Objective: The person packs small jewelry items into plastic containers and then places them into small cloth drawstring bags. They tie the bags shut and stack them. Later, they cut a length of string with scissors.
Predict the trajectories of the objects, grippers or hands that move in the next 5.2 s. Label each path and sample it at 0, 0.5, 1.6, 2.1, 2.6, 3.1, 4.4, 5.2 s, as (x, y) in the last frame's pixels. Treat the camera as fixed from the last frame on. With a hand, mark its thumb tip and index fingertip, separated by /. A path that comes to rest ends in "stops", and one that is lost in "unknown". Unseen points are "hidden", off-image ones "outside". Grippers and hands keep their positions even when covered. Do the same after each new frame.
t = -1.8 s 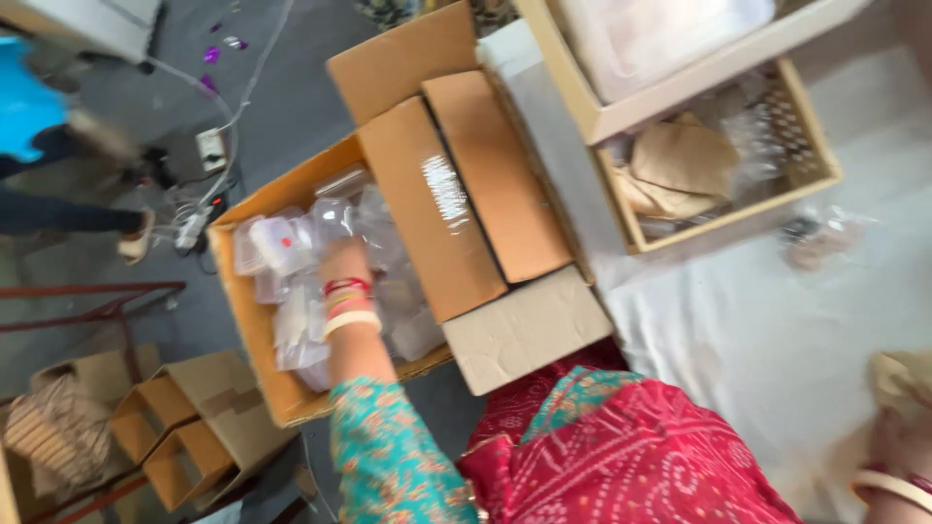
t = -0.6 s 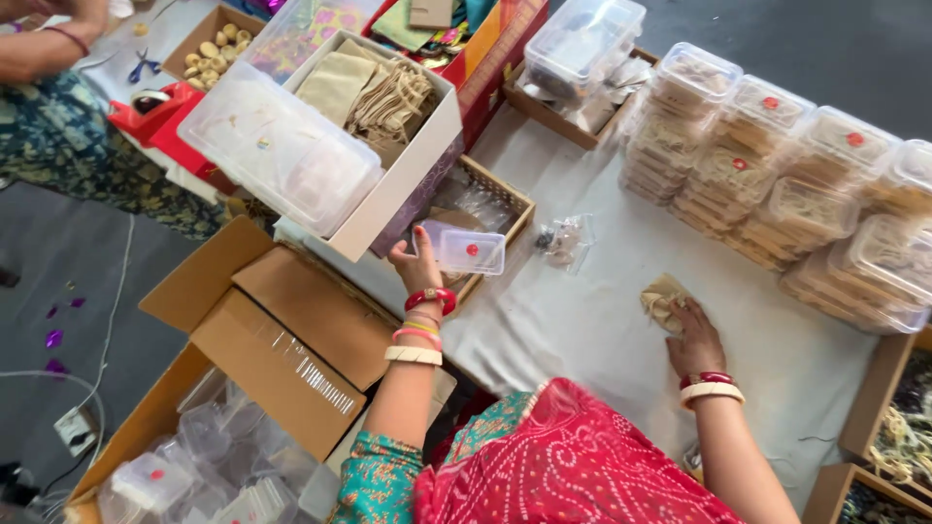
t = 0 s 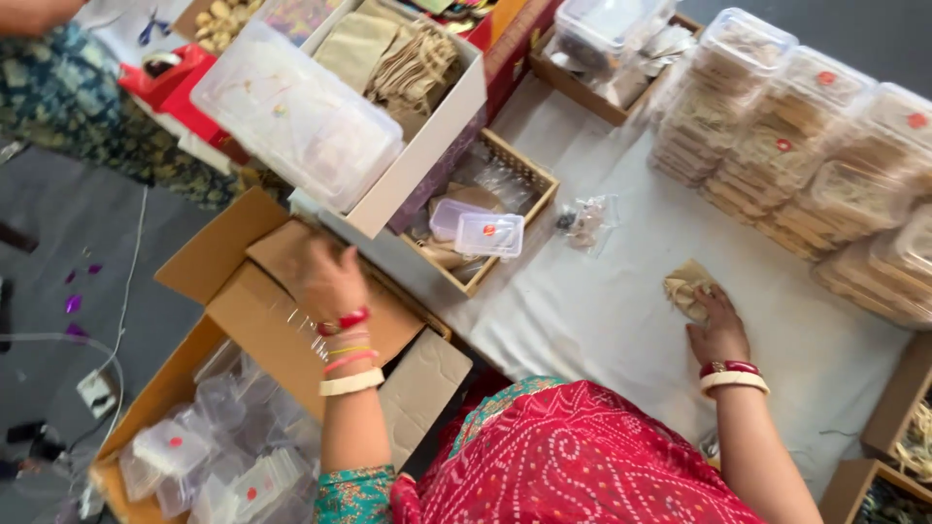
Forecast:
small clear plastic box with red sticker: (489, 234) (527, 231) (719, 351) (698, 341) (695, 286) (808, 309) (778, 291) (752, 337)
white wiping cloth: hidden hidden (827, 490) (827, 490) (780, 459) (931, 353) (930, 338) (881, 350)
left hand: (351, 247)/(325, 240) (520, 254)/(539, 201) (689, 367)/(722, 316) (710, 353)/(690, 290) (703, 294)/(686, 239) (786, 324)/(791, 271) (774, 269)/(808, 268) (766, 310)/(760, 306)
right hand: (690, 326)/(699, 289) (702, 329)/(707, 289) (741, 382)/(760, 358) (737, 372)/(743, 364) (732, 477)/(755, 425) (814, 349)/(856, 320) (820, 357)/(844, 335) (870, 342)/(849, 317)

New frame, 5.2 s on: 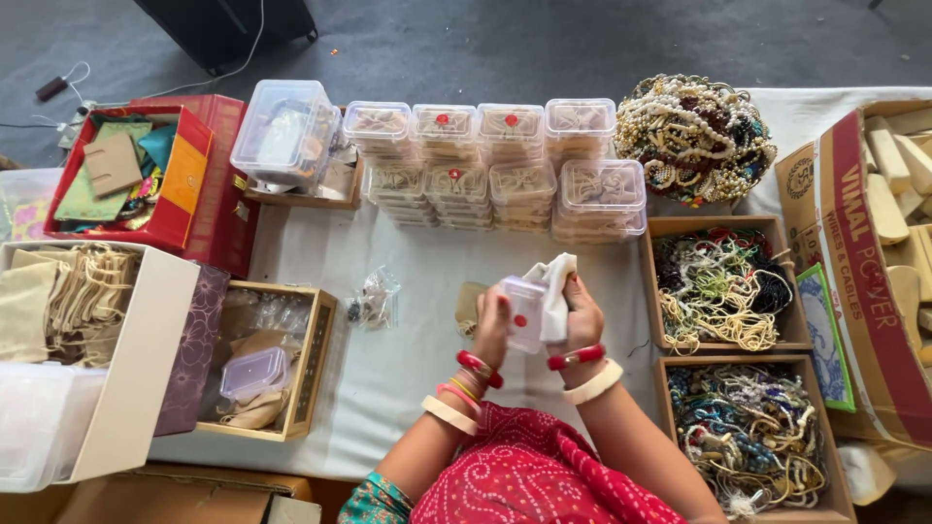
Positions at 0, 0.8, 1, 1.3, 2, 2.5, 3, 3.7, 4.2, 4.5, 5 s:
small clear plastic box with red sticker: (523, 314) (485, 309) (474, 307) (492, 317) (490, 322) (489, 336) (482, 336) (492, 319) (499, 310) (481, 322) (475, 312)
white wiping cloth: (555, 291) (462, 295) (436, 283) (484, 282) (478, 286) (489, 304) (525, 339) (484, 348) (502, 341) (541, 289) (513, 295)
left hand: (504, 296)/(514, 287) (465, 285)/(493, 275) (448, 286)/(468, 270) (459, 296)/(480, 291) (471, 299)/(500, 294) (469, 307)/(502, 303) (462, 306)/(479, 291) (453, 298)/(472, 282) (470, 303)/(476, 280) (482, 309)/(495, 289) (479, 312)/(481, 292)
right hand: (577, 276)/(558, 264) (494, 292)/(486, 265) (479, 296)/(486, 261) (510, 269)/(498, 264) (504, 281)/(502, 265) (509, 300)/(498, 290) (526, 322)/(524, 310) (483, 356)/(476, 343) (489, 354)/(482, 344) (526, 312)/(515, 299) (515, 329)/(501, 312)

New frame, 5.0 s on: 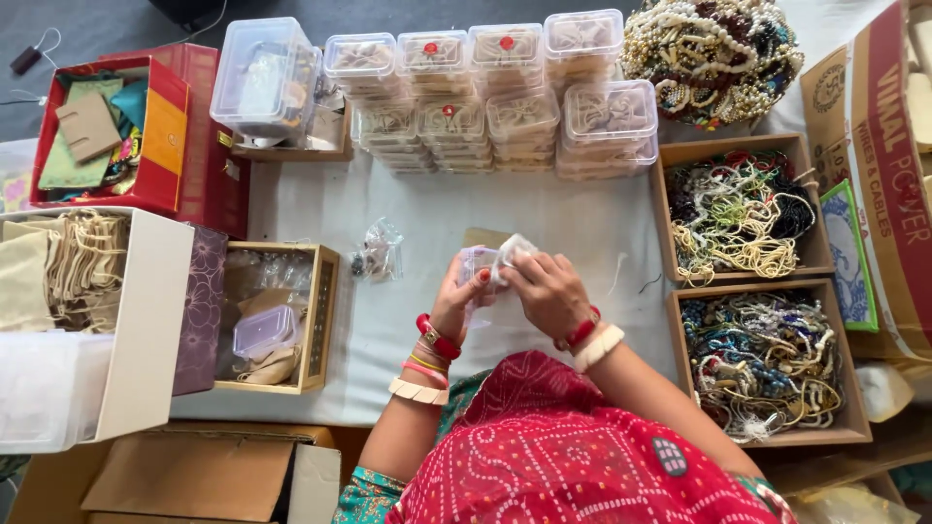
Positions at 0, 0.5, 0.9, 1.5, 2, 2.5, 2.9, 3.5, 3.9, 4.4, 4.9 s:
small clear plastic box with red sticker: (479, 272) (470, 267) (398, 262) (453, 267) (577, 290) (598, 289) (543, 280) (523, 254) stops
beige cloth drawstring pouch: (486, 239) (486, 239) (486, 239) (486, 239) (486, 239) (493, 259) (419, 257) (527, 309) (555, 307) (535, 317) (545, 312)
white wiping cloth: (511, 255) (504, 260) (661, 304) (652, 314) (642, 325) stops
left hand: (482, 272)/(484, 250) (462, 264)/(456, 243) (368, 255)/(367, 244) (454, 295)/(423, 259) (530, 321)/(513, 274) (492, 303)/(489, 269) (433, 263)/(423, 256) (519, 317)/(511, 289) (538, 311)/(543, 291) (507, 283)/(529, 287) (520, 289)/(520, 298)
right hand: (521, 287)/(505, 271) (514, 279)/(506, 263) (674, 316)/(675, 310) (583, 292)/(583, 275) (598, 274)/(596, 272) (623, 282)/(624, 278) (566, 268)/(565, 266) (522, 337)/(533, 287) (561, 309)/(555, 287) (559, 309)/(551, 300) (591, 286)/(580, 286)

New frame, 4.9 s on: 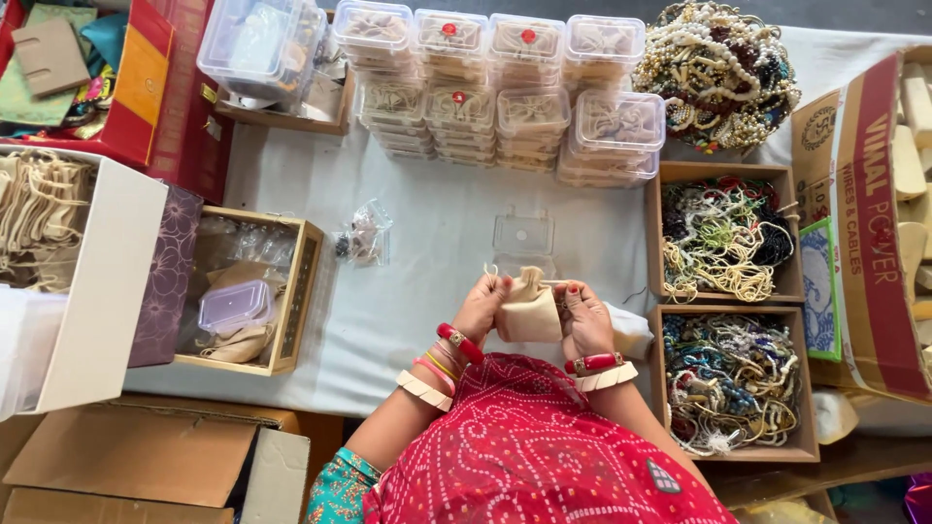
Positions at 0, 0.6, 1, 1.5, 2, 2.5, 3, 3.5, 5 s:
small clear plastic box with red sticker: (521, 246) (521, 246) (521, 246) (521, 246) (524, 268) (525, 268) (525, 268) (525, 268) (523, 275)
beige cloth drawstring pouch: (527, 309) (525, 297) (521, 289) (560, 247) (529, 282) (526, 278) (527, 274) (530, 282) (521, 286)
left hand: (504, 284)/(503, 292) (495, 285)/(500, 267) (508, 285)/(497, 262) (510, 277)/(505, 265) (507, 307)/(505, 268) (517, 297)/(512, 275) (511, 290)/(514, 282) (518, 292)/(511, 286) (487, 287)/(484, 251)
right hand: (574, 286)/(563, 286) (552, 303)/(544, 286) (554, 297)/(538, 282) (566, 251)/(577, 240) (536, 280)/(543, 265) (533, 293)/(534, 281) (543, 295)/(527, 294) (551, 274)/(546, 264) (557, 276)/(561, 234)

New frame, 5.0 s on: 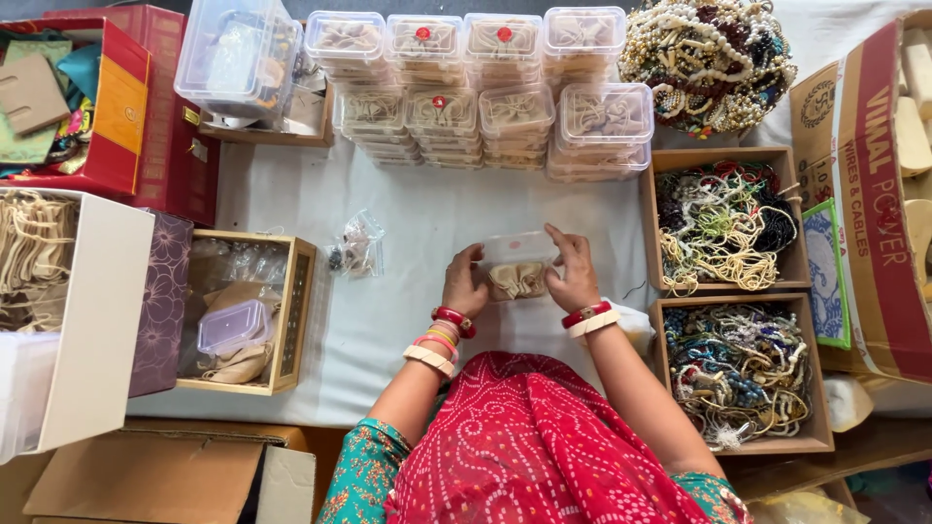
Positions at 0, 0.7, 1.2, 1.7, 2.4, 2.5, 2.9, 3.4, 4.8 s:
small clear plastic box with red sticker: (517, 269) (514, 276) (516, 274) (495, 253) (507, 93) (505, 91) (505, 78) stops
beige cloth drawstring pouch: (517, 279) (514, 279) (516, 277) (491, 257) hidden hidden hidden hidden hidden
left hand: (483, 282)/(478, 246) (496, 304)/(493, 278) (493, 296)/(494, 279) (464, 306)/(437, 279) (461, 303)/(439, 282) (461, 303)/(439, 282) (470, 306)/(449, 283) (518, 347)/(509, 328) (289, 365)/(283, 360)
right hand: (552, 268)/(554, 225) (541, 300)/(539, 288) (535, 295)/(536, 284) (508, 277)/(499, 239) (507, 118)/(503, 83) (508, 118)/(501, 81) (503, 199)/(503, 170) (556, 430)/(543, 408) (343, 342)/(329, 337)

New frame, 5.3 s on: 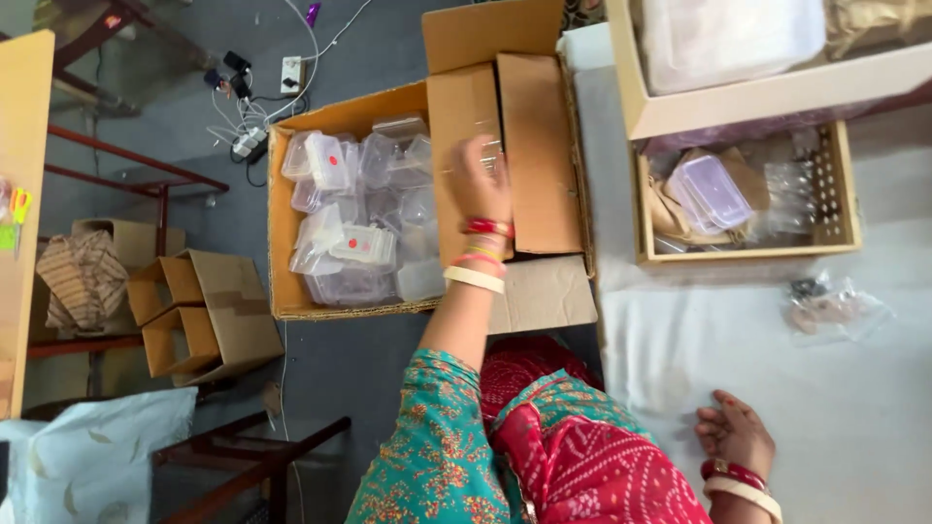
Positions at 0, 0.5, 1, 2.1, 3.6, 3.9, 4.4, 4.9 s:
small clear plastic box with red sticker: (363, 245) (369, 244) (338, 138) (767, 214) stops
beige cloth drawstring pouch: hidden hidden hidden hidden (773, 422) (777, 422) (814, 471) (802, 455)
left hand: (500, 154)/(490, 140) (391, 253)/(363, 224) (351, 157)/(319, 132) (748, 150)/(744, 146) (776, 417)/(760, 416) (779, 422)/(761, 417) (766, 494)/(858, 450) (790, 453)/(853, 447)
right hand: (732, 400)/(720, 395) (745, 404)/(733, 396) (708, 383)/(694, 373) (799, 458)/(798, 447) (766, 441)/(799, 429) (780, 439)/(794, 424) (826, 502)/(839, 497) (797, 474)/(796, 466)

